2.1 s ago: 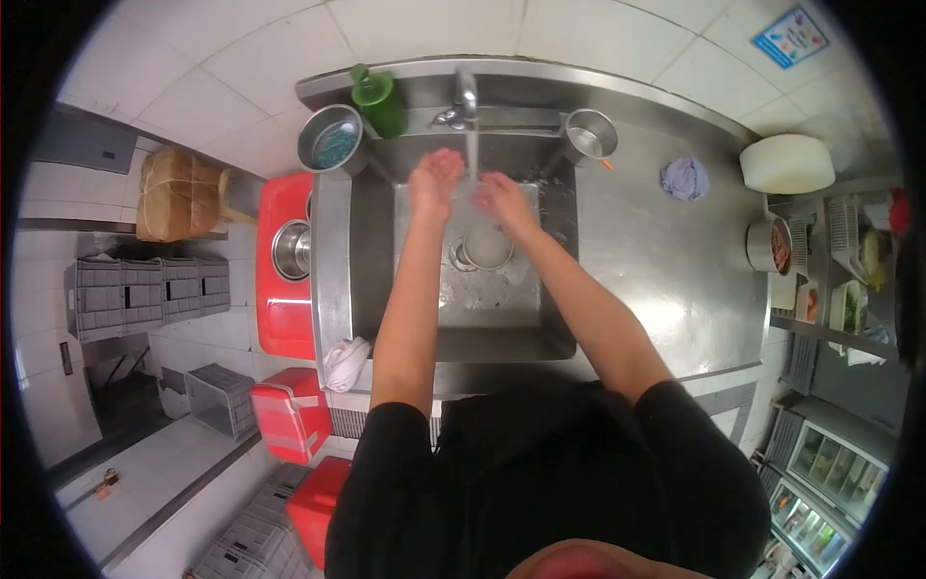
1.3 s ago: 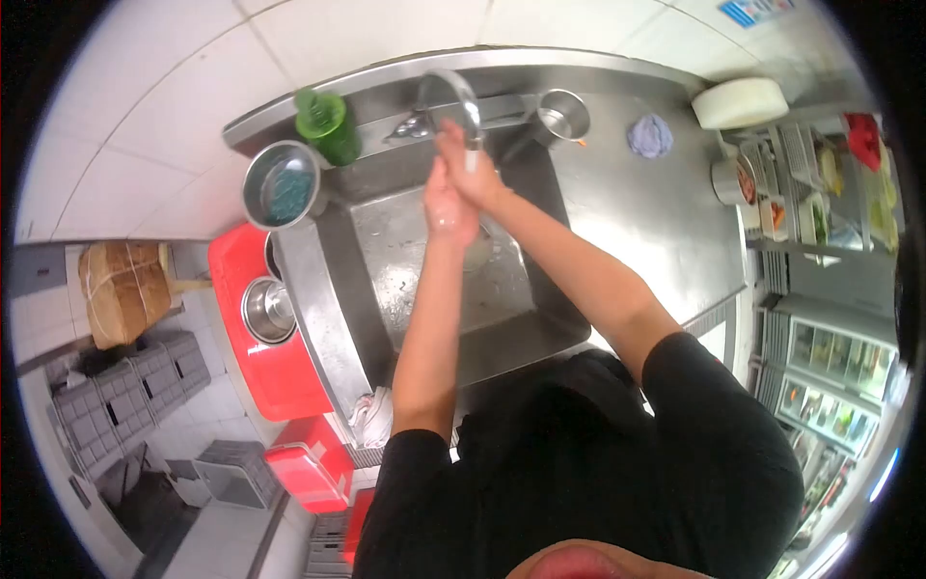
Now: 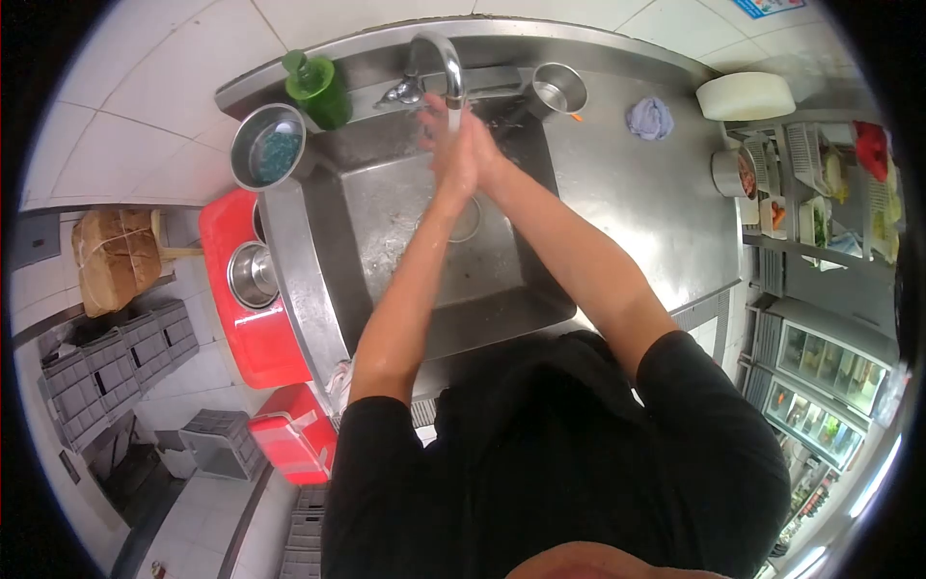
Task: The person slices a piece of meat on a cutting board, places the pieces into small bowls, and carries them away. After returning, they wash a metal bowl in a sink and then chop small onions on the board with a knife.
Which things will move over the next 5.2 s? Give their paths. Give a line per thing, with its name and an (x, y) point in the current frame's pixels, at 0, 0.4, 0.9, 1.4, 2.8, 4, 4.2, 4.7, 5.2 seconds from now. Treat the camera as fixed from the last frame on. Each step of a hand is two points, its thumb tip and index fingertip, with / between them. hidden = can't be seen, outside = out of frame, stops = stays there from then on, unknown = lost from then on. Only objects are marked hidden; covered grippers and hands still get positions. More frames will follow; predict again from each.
chrome faucet handle: (398, 96) (398, 96) (398, 96) (357, 86) hidden hidden hidden hidden hidden
left hand: (443, 111)/(447, 99) (523, 189)/(524, 170) (485, 176)/(487, 168) (372, 84)/(376, 79) (713, 474)/(709, 459) (770, 433)/(762, 433) (778, 397)/(770, 397) (789, 407)/(784, 407) (788, 409)/(785, 411)
right hand: (451, 102)/(424, 108) (429, 116)/(415, 119) (452, 192)/(444, 180) (630, 345)/(625, 330) (702, 460)/(698, 439) (775, 355)/(775, 349) (793, 395)/(792, 391) (796, 431)/(798, 419) (784, 434)/(783, 429)

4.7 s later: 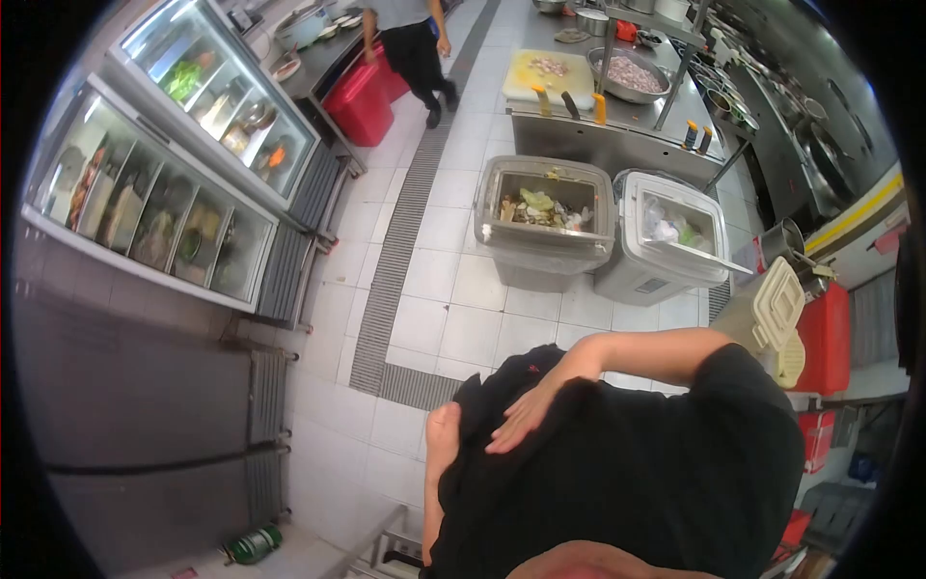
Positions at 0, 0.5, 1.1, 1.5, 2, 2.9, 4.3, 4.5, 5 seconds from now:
long knife with orange handle: (543, 101) (543, 101) (543, 101) (543, 101) (543, 101) (524, 89) (497, 82) (496, 82) (493, 89)
grey-beige wiping cloth: hidden hidden (560, 30) (560, 30) (560, 30) (563, 29) (542, 24) stops
left hand: (458, 400)/(473, 399) (366, 277)/(363, 256) (359, 192)/(365, 195) (394, 89)/(399, 88) (441, 53)/(448, 52) (555, 35)/(563, 34) (612, 45)/(614, 46) (601, 38)/(606, 38) (540, 71)/(548, 72)
right hand: (564, 431)/(510, 449) (432, 239)/(416, 243) (395, 120)/(389, 129) (462, 116)/(464, 119) (554, 111)/(550, 119) (501, 88)/(510, 96) (473, 79)/(470, 85) (475, 82)/(474, 87) (474, 88)/(486, 98)

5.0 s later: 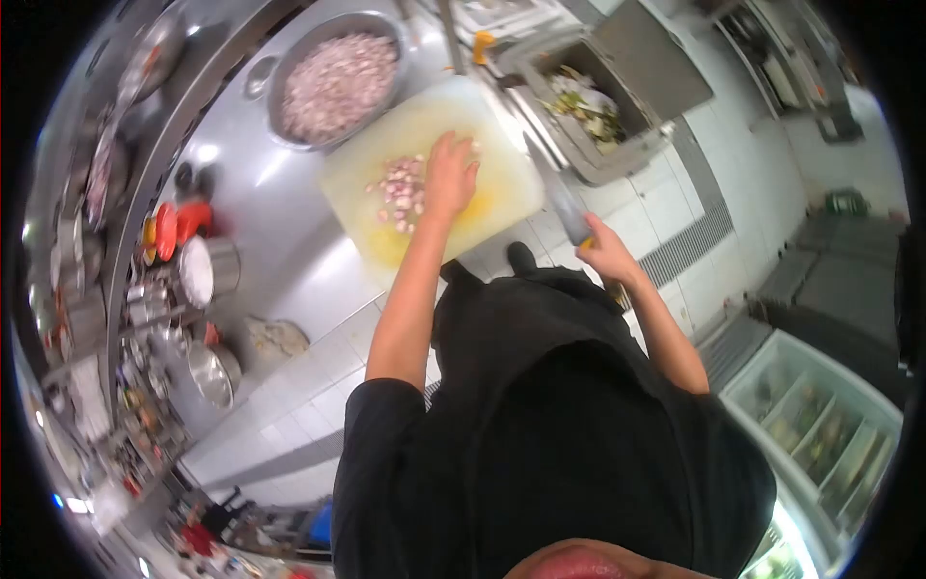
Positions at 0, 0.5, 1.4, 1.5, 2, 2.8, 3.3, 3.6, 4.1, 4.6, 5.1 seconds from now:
long knife with orange handle: (567, 208) (558, 186) (274, 309) (279, 317) (364, 239) (537, 199) (520, 207) (517, 211) (505, 206) (518, 204) (513, 204)
grey-beige wiping cloth: (276, 337) (269, 334) (317, 295) (312, 296) (264, 312) (287, 316) stops
small peeled shallot: (476, 146) (476, 146) (476, 146) (476, 146) (476, 146) (465, 164) (475, 194) (478, 189) hidden hidden hidden
left hand: (471, 162)/(472, 141) (291, 325)/(274, 329) (316, 289)/(315, 278) (312, 290)/(310, 281) (249, 317)/(247, 316) (463, 193)/(464, 179) (473, 197)/(473, 193) (477, 196)/(476, 192) stops
right hand: (581, 245)/(579, 215) (583, 230)/(588, 208) (336, 294)/(319, 289) (344, 299)/(327, 297) (430, 248)/(413, 237) (571, 241)/(568, 221) (563, 240)/(552, 224) stops

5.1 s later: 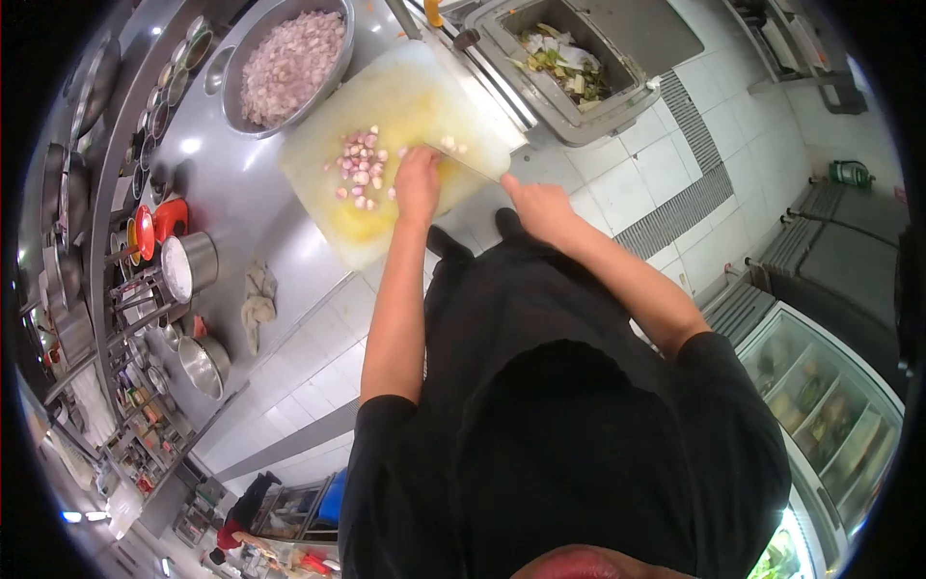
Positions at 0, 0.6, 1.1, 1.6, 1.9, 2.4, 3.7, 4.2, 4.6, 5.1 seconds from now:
long knife with orange handle: (473, 169) (474, 173) (477, 186) (471, 180) (471, 170) (472, 172) (468, 179) (464, 179) (473, 178) (468, 190)
left hand: (436, 158)/(436, 155) (435, 161)/(436, 159) (399, 157)/(401, 151) (428, 168)/(429, 164) (429, 170)/(431, 165) (438, 168)/(438, 163) (434, 169)/(434, 166) (422, 173)/(423, 167) (414, 168)/(412, 164) (427, 180)/(425, 176)
right hand: (526, 204)/(515, 188) (526, 209)/(513, 191) (529, 224)/(523, 212) (523, 210)/(513, 198) (525, 208)/(511, 190) (529, 210)/(513, 192) (525, 209)/(510, 191) (519, 213)/(507, 198) (527, 212)/(518, 199) (521, 219)/(510, 206)

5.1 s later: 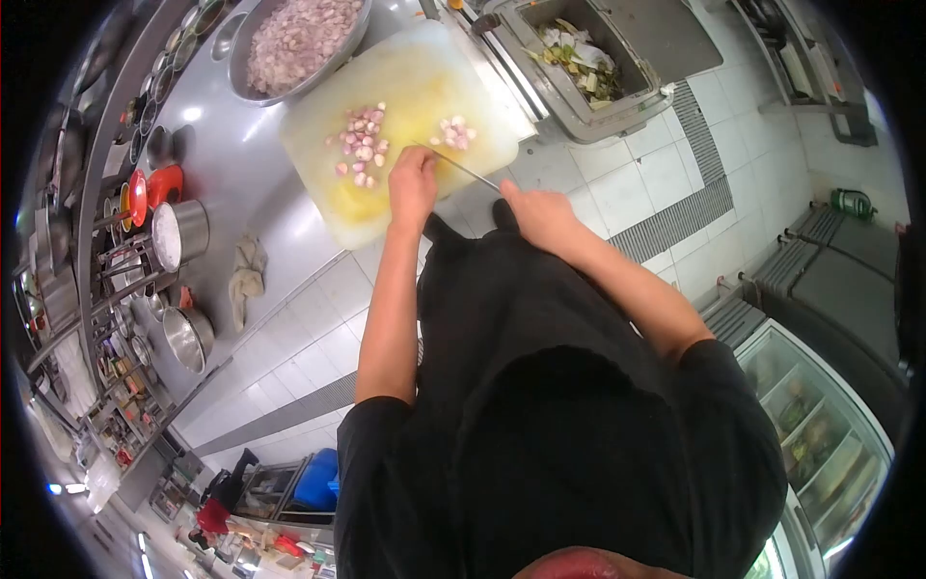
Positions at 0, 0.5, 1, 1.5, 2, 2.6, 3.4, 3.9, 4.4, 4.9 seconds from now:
long knife with orange handle: (473, 175) (476, 167) (467, 164) (467, 165) (459, 163) (467, 172) (471, 165) (471, 155) (473, 161) (469, 162)

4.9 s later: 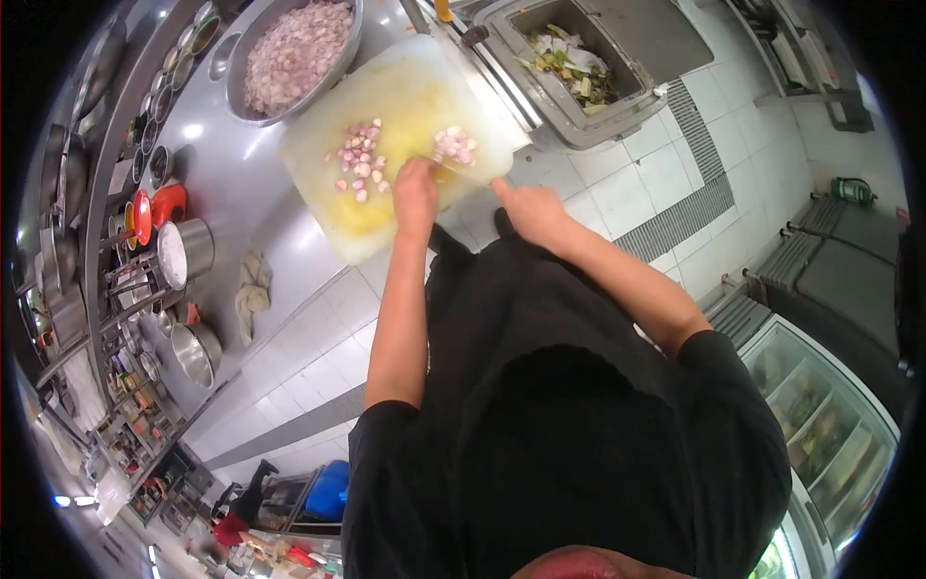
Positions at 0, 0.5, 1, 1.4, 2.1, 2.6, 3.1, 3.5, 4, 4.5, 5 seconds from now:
long knife with orange handle: (464, 175) (464, 170) (469, 190) (397, 87) (467, 177) (465, 172) (461, 174) (458, 169) (468, 169) (464, 173) (469, 166)
handful of cut shallot pieces: (454, 146) (454, 146) (432, 144) (271, 45) hidden hidden hidden hidden hidden hidden hidden
left hand: (431, 172)/(432, 169) (430, 172)/(428, 165) (438, 135)/(433, 129) (274, 29)/(263, 30) (422, 166)/(423, 164) (425, 161)/(426, 159) (425, 164)/(427, 163) (386, 131)/(386, 126) (425, 157)/(424, 154) stops
right hand: (517, 208)/(506, 192) (516, 204)/(508, 191) (478, 209)/(474, 205) (427, 124)/(435, 117) (515, 211)/(510, 199) (518, 208)/(508, 193) (518, 212)/(505, 195) (512, 209)/(498, 193) (523, 207)/(511, 191) stops

